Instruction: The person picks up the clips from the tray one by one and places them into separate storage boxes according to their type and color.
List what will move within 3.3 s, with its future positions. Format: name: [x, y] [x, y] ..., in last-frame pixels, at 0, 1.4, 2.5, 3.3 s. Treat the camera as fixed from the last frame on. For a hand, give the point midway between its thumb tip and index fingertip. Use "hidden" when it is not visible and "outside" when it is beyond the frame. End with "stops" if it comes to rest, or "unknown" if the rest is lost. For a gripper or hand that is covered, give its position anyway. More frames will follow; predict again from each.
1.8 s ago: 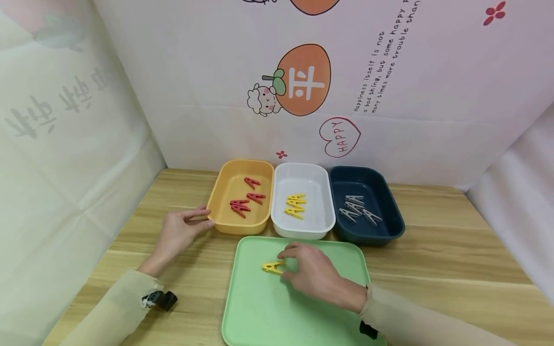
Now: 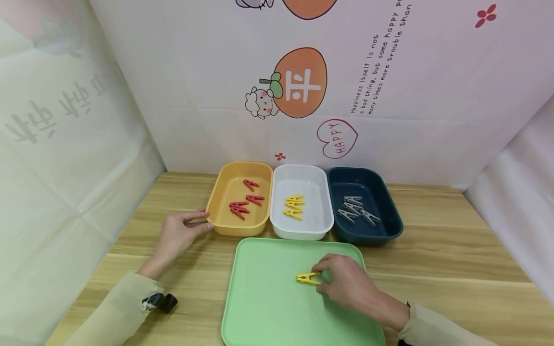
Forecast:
yellow clip: [308, 279] [315, 216] [309, 199] [310, 210]
right hand: [319, 283] [329, 218] [319, 200] unknown

